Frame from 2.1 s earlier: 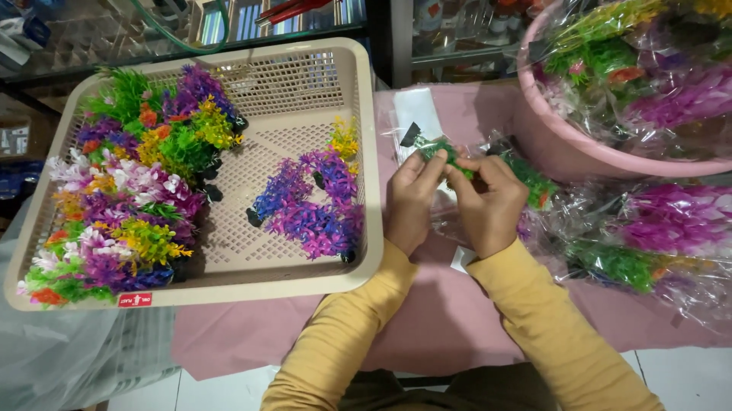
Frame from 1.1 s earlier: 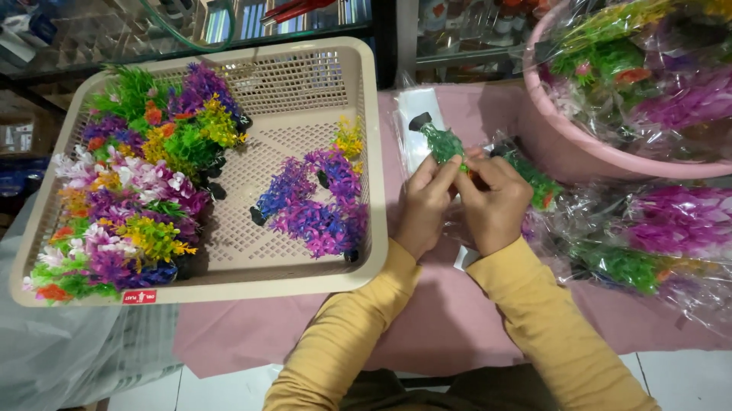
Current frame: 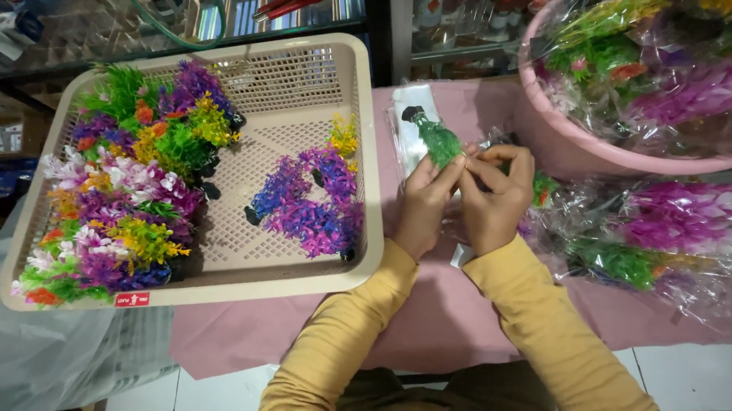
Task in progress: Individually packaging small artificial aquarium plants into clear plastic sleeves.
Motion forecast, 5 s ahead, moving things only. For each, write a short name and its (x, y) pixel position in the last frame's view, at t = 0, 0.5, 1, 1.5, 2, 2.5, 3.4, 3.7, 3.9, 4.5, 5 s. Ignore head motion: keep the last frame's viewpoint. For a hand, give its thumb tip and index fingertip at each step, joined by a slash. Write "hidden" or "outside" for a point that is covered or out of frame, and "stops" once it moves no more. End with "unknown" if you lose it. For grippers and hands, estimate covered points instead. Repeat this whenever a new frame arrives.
green artificial plant with orange flower: (437, 139) (428, 142) (435, 144) (435, 146) (434, 164) (451, 175) (455, 187) (454, 193) (504, 158) (503, 153) (538, 171)
clear plastic sleeve: (431, 134) (425, 139) (431, 140) (433, 145) (434, 167) (451, 175) (455, 187) (455, 192) (506, 157) (502, 146) (540, 164)
left hand: (462, 161)/(464, 146) (439, 150)/(446, 139) (440, 162)/(434, 140) (441, 151)/(441, 136) (401, 154)/(418, 145) (431, 152)/(442, 148) (426, 152)/(440, 138) (437, 171)/(443, 152) (413, 153)/(427, 152) (421, 159)/(436, 160) (428, 157)/(430, 153)
right hand: (464, 158)/(465, 160) (449, 167)/(449, 166) (458, 167)/(462, 169) (459, 172)/(461, 170) (502, 219)/(496, 210) (478, 213)/(493, 188) (458, 212)/(463, 174) (466, 219)/(466, 187) (531, 184)/(516, 173) (478, 176)/(484, 155) (241, 180)/(219, 157)

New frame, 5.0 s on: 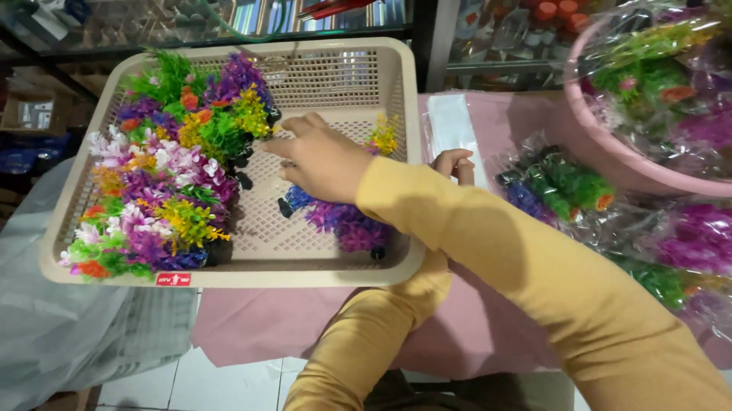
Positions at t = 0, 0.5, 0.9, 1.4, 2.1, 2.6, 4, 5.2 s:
yellow-green artificial plant: (250, 113) (248, 108) (322, 79) (479, 125) (466, 176) (504, 168) (502, 159) (503, 157)
left hand: (467, 164)/(469, 160) (439, 164)/(440, 153) (455, 162)/(457, 144) (442, 160)/(451, 134) (458, 156)/(453, 125) (448, 178)/(466, 158) (470, 166)/(437, 141) (469, 168)/(447, 136)
right hand: (286, 172)/(266, 148) (260, 143)/(251, 128) (342, 69)/(332, 46) (505, 141)/(511, 120) (468, 155)/(461, 164) (513, 137)/(494, 141) (483, 164)/(488, 151) (484, 153)/(492, 143)

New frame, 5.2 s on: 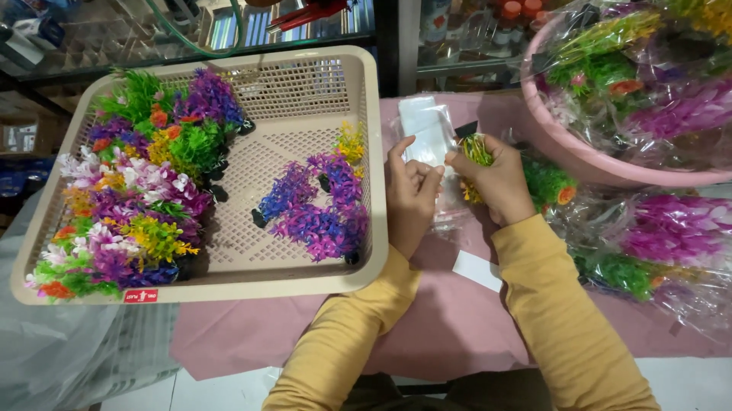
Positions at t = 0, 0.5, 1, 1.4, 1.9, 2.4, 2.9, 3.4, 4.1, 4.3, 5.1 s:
yellow-green artificial plant: (472, 156) (475, 156) (465, 175) (461, 169) (458, 167) (465, 158) (450, 166) (446, 170) (439, 173) (433, 175) (448, 168)
left hand: (435, 169)/(412, 139) (421, 164)/(412, 151) (425, 159)/(426, 159) (422, 158)/(425, 155) (427, 158)/(428, 157) (432, 159)/(421, 156) (432, 156)/(423, 133) (414, 150)/(407, 132) (418, 151)/(422, 140) (415, 156)/(418, 145) (438, 160)/(443, 145)
right hand: (453, 153)/(461, 143) (470, 137)/(462, 136) (447, 180)/(444, 141) (449, 165)/(437, 145) (448, 158)/(443, 141) (458, 150)/(455, 137) (458, 153)/(463, 141) (430, 182)/(448, 154) (453, 176)/(446, 160) (448, 179)/(448, 168) (447, 184)/(461, 163)

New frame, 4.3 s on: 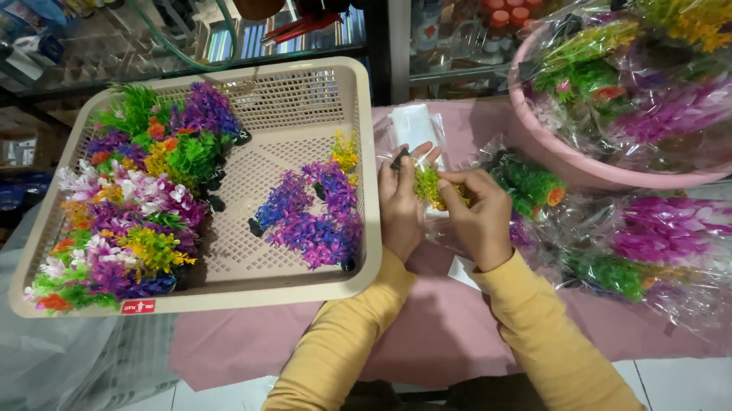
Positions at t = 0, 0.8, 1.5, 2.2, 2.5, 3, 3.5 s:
yellow-green artificial plant: (426, 180) (439, 173) (435, 179) (426, 173) (429, 172) (428, 171) (427, 160)
clear plastic sleeve: (414, 171) (424, 164) (426, 168) (417, 163) (419, 163) (419, 161) (418, 150)
left hand: (407, 162)/(410, 151) (429, 166)/(434, 150) (424, 163)/(423, 144) (417, 162)/(419, 142) (433, 167)/(432, 148) (417, 166)/(422, 154) (439, 165)/(447, 161)
right hand: (441, 184)/(440, 173) (439, 188)/(452, 168) (436, 197)/(450, 184) (433, 192)/(442, 186) (441, 182)/(446, 177) stops

